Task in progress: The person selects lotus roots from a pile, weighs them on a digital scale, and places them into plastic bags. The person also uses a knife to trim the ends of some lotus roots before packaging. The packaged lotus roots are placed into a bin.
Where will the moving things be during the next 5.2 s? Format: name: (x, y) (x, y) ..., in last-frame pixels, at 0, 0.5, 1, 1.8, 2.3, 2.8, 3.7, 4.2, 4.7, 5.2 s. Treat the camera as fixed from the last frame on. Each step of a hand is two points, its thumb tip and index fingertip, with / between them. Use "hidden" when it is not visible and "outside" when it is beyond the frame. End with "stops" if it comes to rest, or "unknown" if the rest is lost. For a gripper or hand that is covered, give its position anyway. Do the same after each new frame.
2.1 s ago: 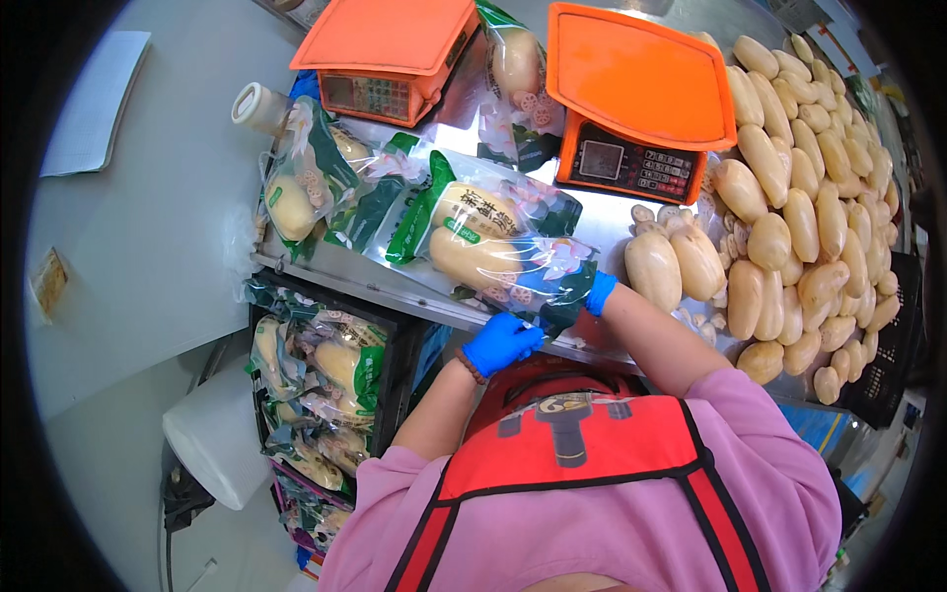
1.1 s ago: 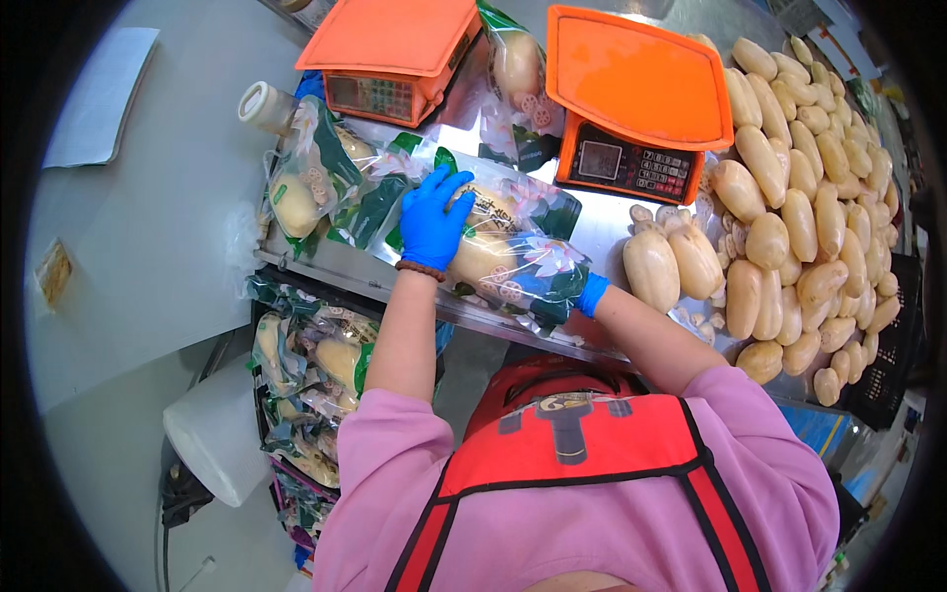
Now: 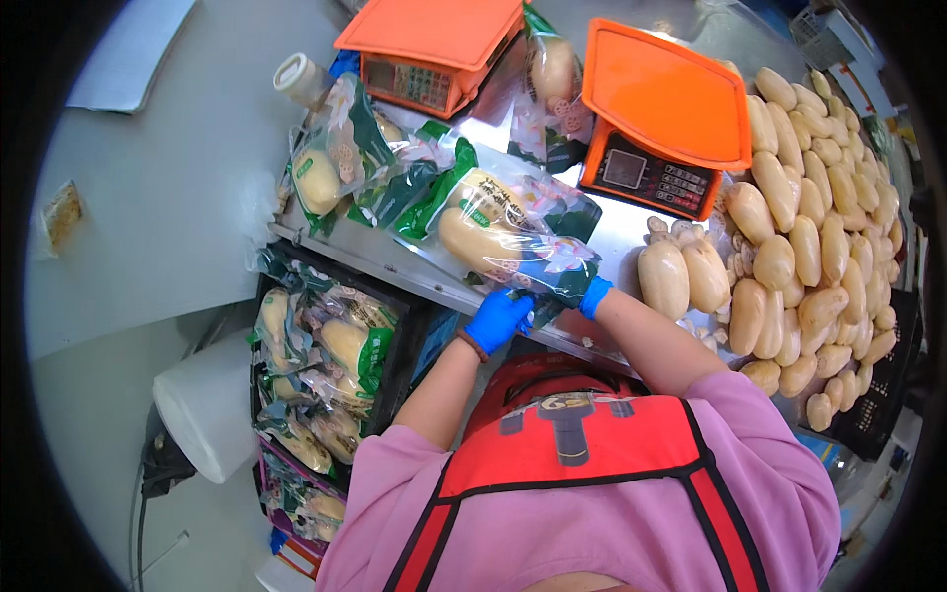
green printed plastic bag of lotus roots: (496, 234) (548, 262) (508, 346) (322, 490) (318, 506) (318, 504) hidden hidden hidden hidden
green printed plastic bag: hidden hidden hidden (478, 224) (478, 224) (478, 224) (474, 211) (483, 207) (499, 221) (520, 238)
pale oval lotus root: (663, 278) (663, 278) (663, 278) (663, 278) (663, 278) (663, 278) (663, 278) (652, 280) (625, 272) (606, 295)
left hand: (531, 301)/(536, 305) (437, 296)/(479, 285) (426, 351)/(404, 310) (294, 509)/(288, 496) (300, 510)/(300, 513) (295, 479)/(285, 484) (537, 271)/(528, 255) (525, 259)/(517, 256) (567, 259)/(563, 256) (608, 277)/(601, 277)
right hand: (517, 273)/(513, 257) (624, 335)/(625, 180) (540, 285)/(543, 296) (387, 367)/(378, 357) (401, 372)/(400, 366) (434, 365)/(432, 359) (677, 336)/(710, 304) (689, 278)/(663, 262) (665, 272)/(626, 262) (594, 318)/(604, 268)

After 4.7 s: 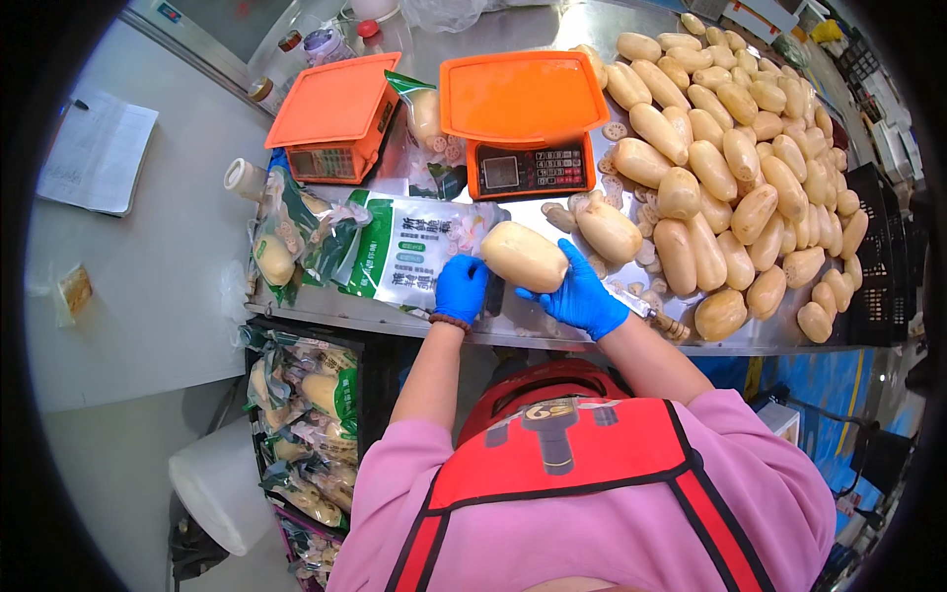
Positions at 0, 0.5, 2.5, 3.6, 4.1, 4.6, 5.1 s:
green printed plastic bag: (419, 255) (425, 257) (445, 250) (408, 244) (416, 240) (427, 244) (425, 241)
pale oval lotus root: (524, 256) (510, 279) (414, 234) (390, 228) stops
plump pale lotus root: (735, 260) (735, 260) (735, 260) (727, 261) (744, 280) (539, 259) (466, 241)
left hand: (482, 267)/(480, 266) (507, 264)/(501, 266) (457, 290)/(474, 284) (395, 245)/(421, 244) (428, 261)/(451, 264) (462, 271)/(468, 269) (482, 295)/(483, 295)
right hand: (563, 243)/(526, 249) (509, 304)/(508, 260) (467, 276)/(467, 266) (727, 283)/(748, 255) (771, 292)/(755, 278) (578, 251)/(552, 257) (498, 237)/(486, 248)

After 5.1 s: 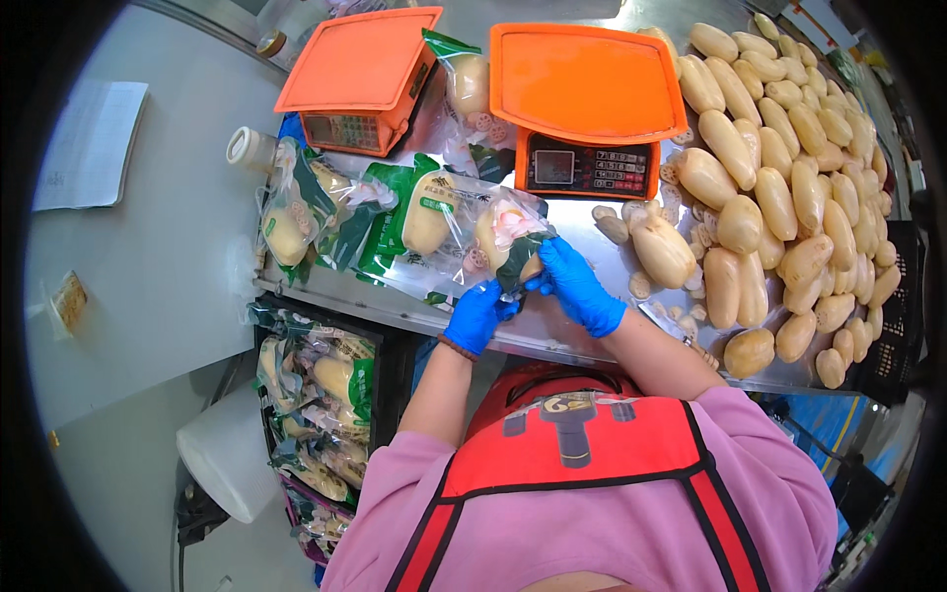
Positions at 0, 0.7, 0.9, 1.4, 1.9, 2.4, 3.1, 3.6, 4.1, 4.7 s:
green printed plastic bag: (459, 229) (456, 236) (445, 238) (439, 224) (294, 352) (325, 467) hidden hidden hidden hidden
green printed plastic bag with a lotus root: (291, 218) (291, 218) (291, 218) (291, 218) (291, 218) (291, 218) (291, 216) (283, 211) (309, 249) (524, 250)
pale oval lotus root: (428, 213) (428, 213) (428, 213) (428, 213) (379, 315) (369, 465) hidden hidden hidden hidden
plump pale lotus root: (507, 240) (494, 243) (453, 242) (442, 220) (326, 310) (340, 453) hidden hidden hidden hidden
thick pale lotus root: (769, 244) (769, 244) (769, 244) (769, 244) (769, 244) (769, 244) (769, 244) (769, 244) (769, 244) (762, 189)
long pale lotus root: hidden hidden hidden hidden hidden hidden (807, 196) (807, 196) (807, 196) (802, 177)
left hand: (516, 295)/(516, 293) (522, 306)/(530, 304) (579, 362)/(575, 366) (478, 277)/(447, 250) (277, 345)/(281, 335) (306, 462)/(311, 461) (280, 240)/(299, 229) (278, 228)/(293, 233) (292, 273)/(312, 255) (484, 267)/(508, 258)
right hand: (545, 242)/(528, 248) (519, 273)/(509, 250) (489, 262)/(488, 245) (480, 256)/(479, 260) (484, 319)/(475, 309) (479, 340)/(477, 333) (555, 332)/(553, 320) (668, 341)/(668, 328) (789, 236)/(802, 214) (767, 210)/(778, 178)

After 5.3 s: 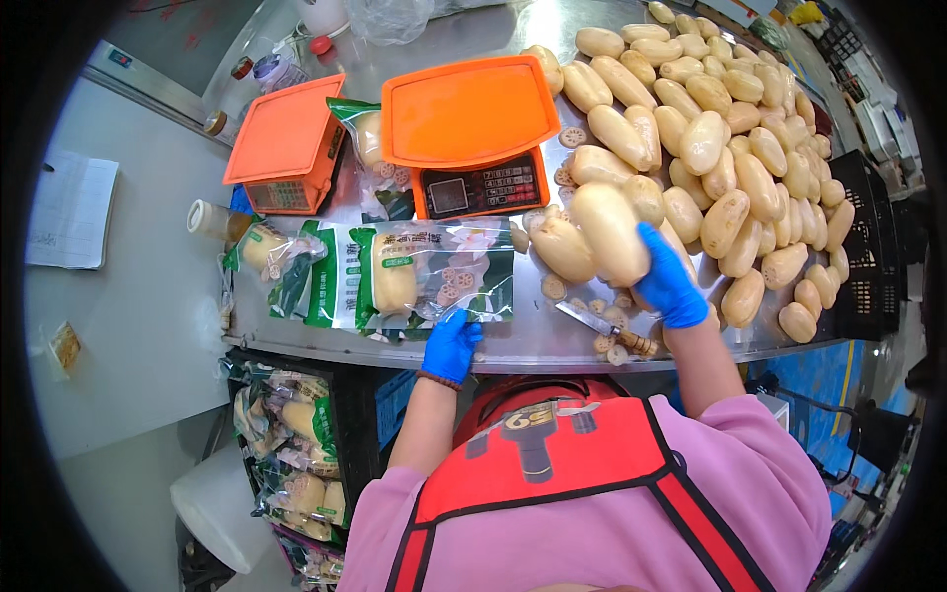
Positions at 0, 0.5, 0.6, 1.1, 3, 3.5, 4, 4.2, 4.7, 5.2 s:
green printed plastic bag with a lotus root: (432, 274) (427, 277) (426, 278) (420, 279) (409, 284) (245, 373) (303, 512) (287, 484) stops
green printed plastic bag with a short lotus root: (277, 255) (277, 255) (277, 255) (277, 255) (277, 255) (277, 255) (277, 255) (277, 255) (280, 248) (274, 223)
thick pale lotus root: (610, 234) (546, 294) (548, 296) (500, 303) (426, 286) (264, 368) (310, 513) (295, 488) stops
left hand: (464, 310)/(471, 304) (445, 319)/(454, 306) (442, 321)/(452, 306) (471, 331)/(479, 334) (453, 341)/(463, 346) (245, 403)/(237, 383) (279, 523)/(279, 522) (247, 477)/(239, 486) (263, 250)/(287, 250) (242, 215)/(262, 203)
right hand: (644, 225)/(623, 217) (558, 297)/(554, 277) (558, 302)/(557, 277) (504, 307)/(507, 284) (455, 325)/(445, 309) (356, 349)/(331, 334) (436, 316)/(432, 309) (452, 321)/(450, 311) (537, 325)/(538, 315) (540, 335)/(540, 324)

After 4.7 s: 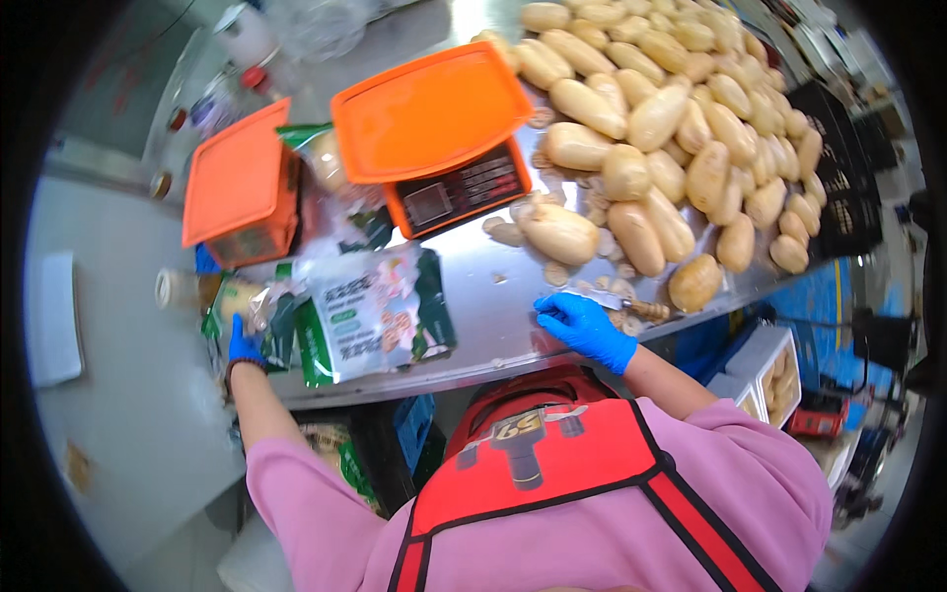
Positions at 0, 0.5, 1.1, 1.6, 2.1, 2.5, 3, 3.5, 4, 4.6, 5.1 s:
green printed plastic bag with a short lotus root: (252, 311) (240, 291) (416, 136) (432, 129) (422, 146) (411, 322) (397, 329) (407, 325) (411, 318) (402, 325) (388, 337)
left hand: (235, 318)/(259, 310) (204, 292)/(221, 272) (392, 143)/(405, 131) (451, 229)/(462, 224) (381, 160)/(384, 162) (364, 343)/(370, 326) (360, 344)/(364, 334) (373, 344)/(385, 338) (378, 331)/(388, 325) (415, 354)/(428, 350) (421, 359)/(427, 344)
right hand: (545, 320)/(542, 309) (551, 329)/(547, 317) (572, 348)/(569, 337) (573, 346)/(567, 336) (578, 337)/(570, 324) (501, 321)/(483, 312) (448, 334)/(433, 324) (417, 340)/(408, 334) (412, 326)/(402, 329) (398, 331)/(391, 329) (396, 334)/(392, 340)

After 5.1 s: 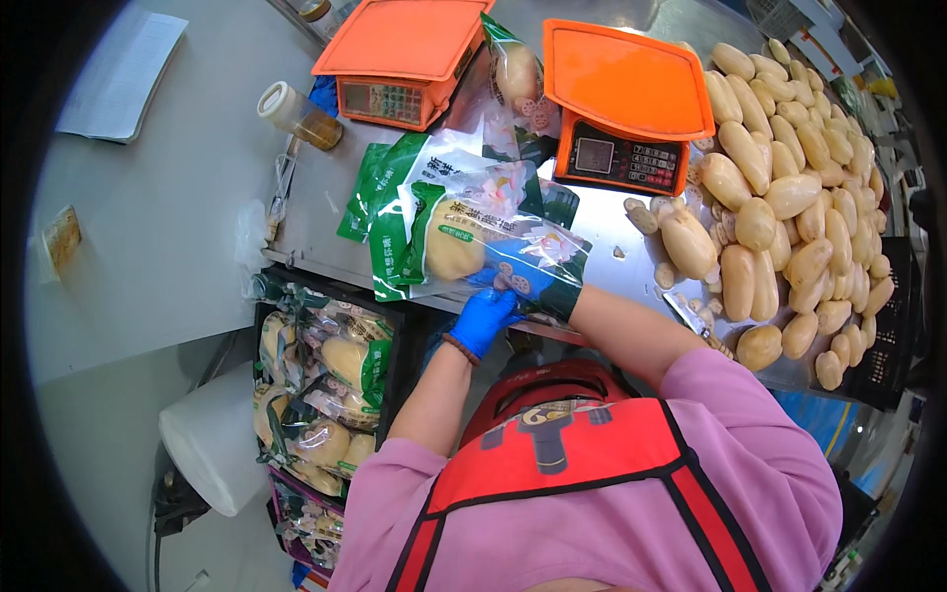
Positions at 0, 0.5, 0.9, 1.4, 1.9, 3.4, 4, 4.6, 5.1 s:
green printed plastic bag with a short lotus root: (488, 255) (483, 255) (480, 249) (475, 244) (474, 248) (455, 258) (478, 250) stops
brown-speckled lotus root: (808, 262) (808, 262) (808, 262) (808, 262) (784, 301) stops
smooth tapered lotus root: hidden hidden hidden (871, 286) (871, 286) (845, 269) (745, 316) (677, 281) (699, 288)
wooden-handled knife: (695, 323) (695, 323) (695, 323) (695, 323) (695, 323) (695, 323) (715, 319) (738, 315) (712, 303)
left hand: (513, 289)/(522, 279) (515, 297)/(521, 288) (510, 314)/(499, 301) (474, 281)/(481, 282) (470, 278)/(479, 277) (450, 290)/(461, 298) (718, 295)/(709, 297) (660, 301)/(645, 243) (677, 327)/(670, 252)
right hand: (497, 256)/(489, 259) (490, 269)/(481, 265) (486, 268)/(485, 257) (806, 271)/(827, 264) (776, 323)/(798, 293) (837, 266)/(844, 273) (742, 337)/(756, 285) (736, 323)/(735, 307) (718, 318)/(727, 302)

